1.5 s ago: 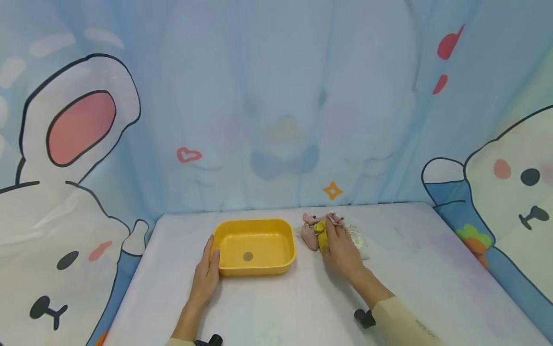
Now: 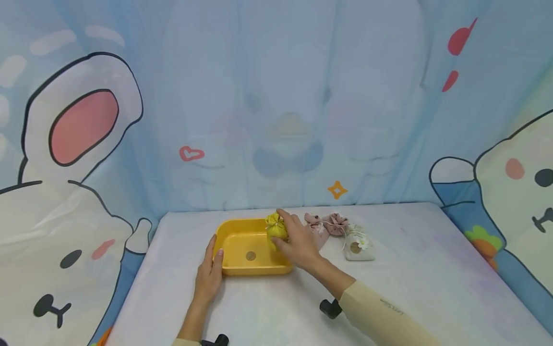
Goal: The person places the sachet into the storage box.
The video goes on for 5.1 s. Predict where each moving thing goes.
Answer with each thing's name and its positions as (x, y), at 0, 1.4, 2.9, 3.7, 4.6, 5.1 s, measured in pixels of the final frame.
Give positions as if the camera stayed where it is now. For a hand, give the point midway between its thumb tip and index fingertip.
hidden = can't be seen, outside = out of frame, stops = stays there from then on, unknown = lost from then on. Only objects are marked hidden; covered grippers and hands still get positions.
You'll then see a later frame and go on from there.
yellow sachet: (276, 230) (233, 235) (230, 234) (234, 237) stops
right hand: (290, 222) (250, 231) (248, 231) (259, 227) (269, 225) (280, 219)

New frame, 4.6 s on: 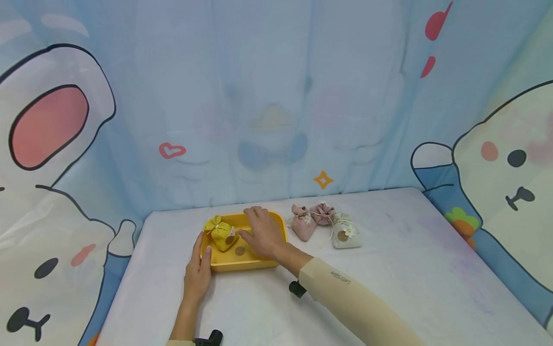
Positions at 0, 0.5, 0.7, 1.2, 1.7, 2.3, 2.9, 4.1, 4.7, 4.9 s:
pink sachet: (303, 224) (303, 224) (303, 224) (303, 224) hidden hidden (295, 217) (291, 210) (286, 206) (284, 203)
right hand: (257, 219) (268, 213) (271, 211) (282, 206) (293, 203) (308, 206) (310, 211) (304, 202) (298, 200) (297, 198)

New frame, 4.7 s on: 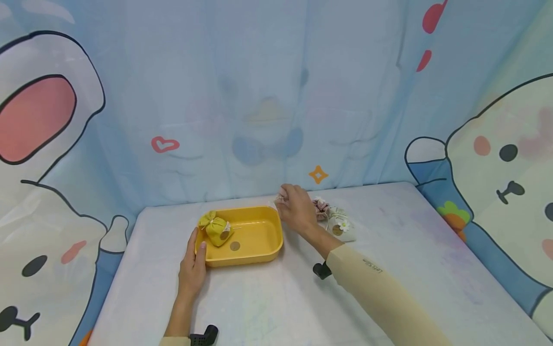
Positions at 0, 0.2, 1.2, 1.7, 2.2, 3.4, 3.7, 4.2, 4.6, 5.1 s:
pink sachet: (282, 201) (280, 198) (241, 223) (228, 234) (223, 239) (221, 242) (222, 242) (225, 245) stops
right hand: (294, 195) (292, 193) (254, 217) (242, 230) (240, 236) (238, 239) (237, 234) (242, 225) (249, 217) (267, 205)

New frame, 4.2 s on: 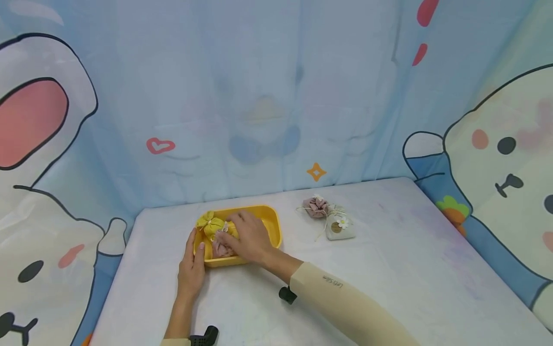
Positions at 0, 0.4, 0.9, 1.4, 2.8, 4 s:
right hand: (240, 225) (247, 217) (264, 204) (278, 201) (323, 194) (327, 203)

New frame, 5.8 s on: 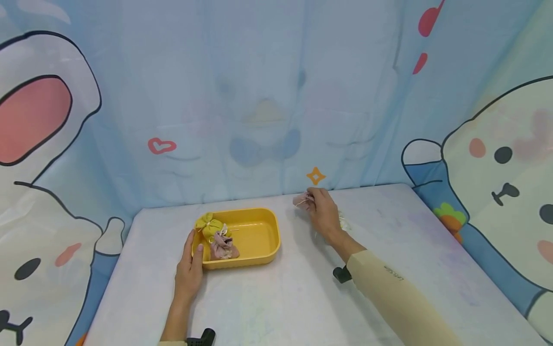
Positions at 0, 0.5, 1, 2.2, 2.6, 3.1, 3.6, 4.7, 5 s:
dusty pink sachet: (302, 202) (299, 204) (281, 202) (247, 212) (242, 216) (242, 223) (243, 224) stops
right hand: (323, 194) (315, 194) (299, 191) (263, 204) (259, 208) (256, 213) (259, 215) (262, 211) (267, 207)

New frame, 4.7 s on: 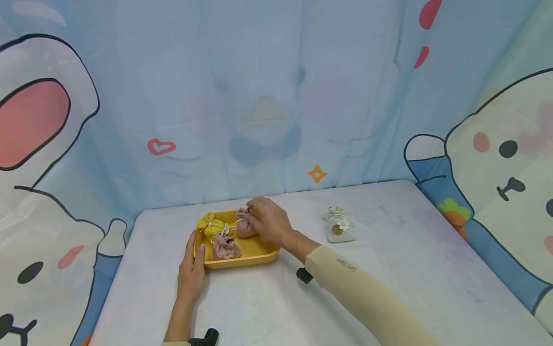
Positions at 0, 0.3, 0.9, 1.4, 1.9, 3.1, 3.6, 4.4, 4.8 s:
right hand: (263, 210) (268, 207) (279, 202) (289, 205) (303, 204) (332, 199) (341, 202) (347, 210) (345, 208)

